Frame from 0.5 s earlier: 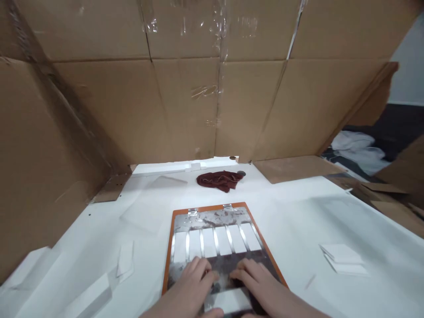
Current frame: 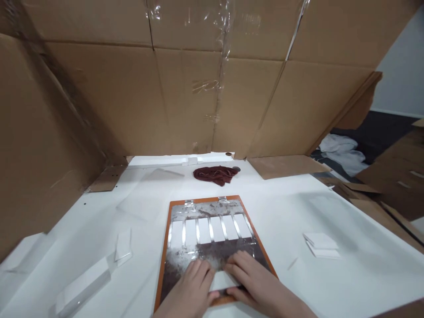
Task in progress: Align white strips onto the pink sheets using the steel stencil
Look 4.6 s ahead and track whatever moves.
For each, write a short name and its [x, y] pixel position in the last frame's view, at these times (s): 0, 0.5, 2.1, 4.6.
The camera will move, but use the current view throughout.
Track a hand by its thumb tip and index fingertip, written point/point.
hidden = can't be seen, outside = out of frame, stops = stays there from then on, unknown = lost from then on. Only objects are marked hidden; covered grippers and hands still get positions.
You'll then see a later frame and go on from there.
slotted steel stencil: [213, 245] [214, 245] [214, 175] [205, 165]
left hand: [217, 289]/[213, 277] [215, 289]/[212, 281] [209, 164]/[209, 164] [248, 236]/[247, 233]
right hand: [227, 289]/[223, 275] [224, 289]/[227, 277] [313, 258]/[316, 247] [317, 262]/[320, 255]

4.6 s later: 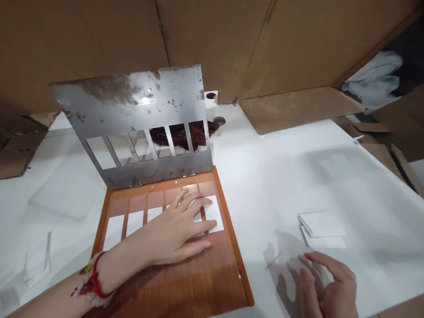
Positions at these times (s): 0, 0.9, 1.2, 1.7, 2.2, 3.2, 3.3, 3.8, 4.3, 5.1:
translucent pink sheet: [219, 240] [219, 240] [219, 240] [219, 240] [219, 240] [219, 240] [219, 240] [219, 240] [214, 215] [216, 214]
left hand: [210, 241]/[212, 230] [214, 265]/[215, 238] [216, 267]/[218, 234] [215, 263]/[220, 235] [216, 264]/[223, 233] [214, 259]/[221, 230] [214, 258]/[221, 231] [214, 252]/[219, 232] [218, 257]/[220, 237] [225, 257]/[220, 229]
right hand: [303, 267]/[309, 256] [215, 224]/[226, 219] [211, 209]/[223, 210] [212, 209]/[220, 213] [213, 207]/[219, 212] [213, 205]/[219, 210] [213, 205]/[219, 210] [213, 205]/[220, 211] [214, 204]/[218, 210] [237, 190]/[226, 192]

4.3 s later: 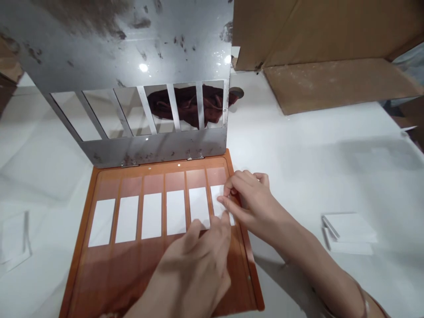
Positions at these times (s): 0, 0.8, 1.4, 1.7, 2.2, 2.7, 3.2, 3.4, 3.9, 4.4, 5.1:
left hand: [226, 257]/[226, 231] [232, 254]/[228, 222] [231, 256]/[227, 229] [232, 256]/[228, 227] [231, 256]/[228, 228] [219, 249]/[225, 220] [213, 251]/[225, 228] [217, 254]/[220, 244] [225, 259]/[226, 237] [221, 259]/[223, 231] [216, 248]/[223, 231]
right hand: [222, 194]/[228, 202] [256, 181]/[241, 182] [238, 201]/[233, 200] [237, 201]/[234, 201] [232, 199]/[232, 201] [237, 208]/[241, 215] [225, 209]/[231, 206] [226, 206]/[231, 206] stops

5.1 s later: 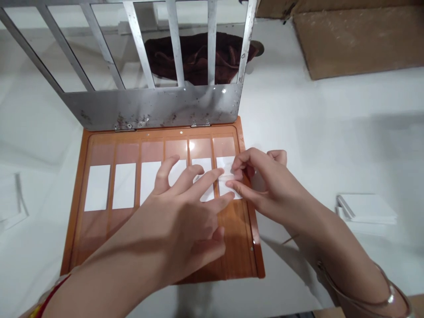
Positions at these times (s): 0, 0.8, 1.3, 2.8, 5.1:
left hand: [217, 219]/[225, 203] [229, 230]/[227, 204] [230, 229]/[231, 194] [222, 230]/[226, 192] [206, 217]/[224, 210]
right hand: [234, 179]/[235, 176] [234, 173]/[235, 171] [233, 170]/[236, 165] [228, 186]/[234, 184] [236, 181]/[240, 189]

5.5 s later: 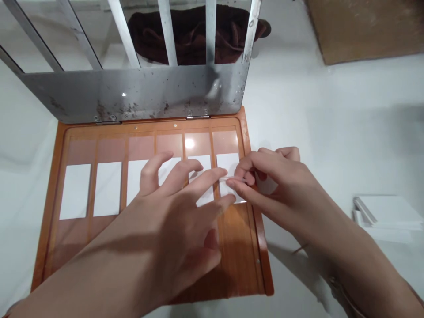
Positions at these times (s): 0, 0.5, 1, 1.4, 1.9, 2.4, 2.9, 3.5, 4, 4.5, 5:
translucent pink sheet: [230, 178] [230, 178] [230, 177] [229, 178] [230, 175] [226, 173] [225, 171] [225, 174] [226, 165] [228, 176] [228, 177]
left hand: [212, 227]/[225, 205] [213, 233]/[222, 222] [204, 233]/[219, 225] [209, 220]/[228, 200] [205, 219]/[224, 202] [221, 241]/[223, 203] [226, 236]/[226, 198] [229, 234]/[226, 202] [239, 241]/[234, 204] [241, 239]/[231, 200] [242, 237]/[233, 197]
right hand: [235, 178]/[240, 188] [235, 179]/[243, 189] [233, 178]/[244, 188] [234, 178]/[240, 185] [231, 176]/[236, 185] [229, 170]/[236, 178] [233, 160]/[240, 161] [281, 134]/[244, 144] [243, 154]/[227, 150] [238, 167]/[234, 175] [243, 171]/[234, 182]

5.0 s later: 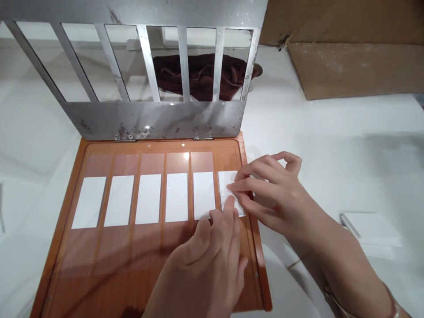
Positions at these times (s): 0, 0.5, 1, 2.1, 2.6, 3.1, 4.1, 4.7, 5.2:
translucent pink sheet: [230, 192] [230, 192] [229, 192] [223, 186] [223, 186] [223, 186] [223, 186] [223, 186] hidden
right hand: [243, 186]/[235, 196] [245, 187]/[235, 196] [242, 189]/[222, 187] [272, 164]/[262, 146] [251, 158]/[252, 139] [245, 164]/[246, 141] [254, 194]/[241, 190] [201, 225]/[221, 226] [194, 205]/[211, 202]

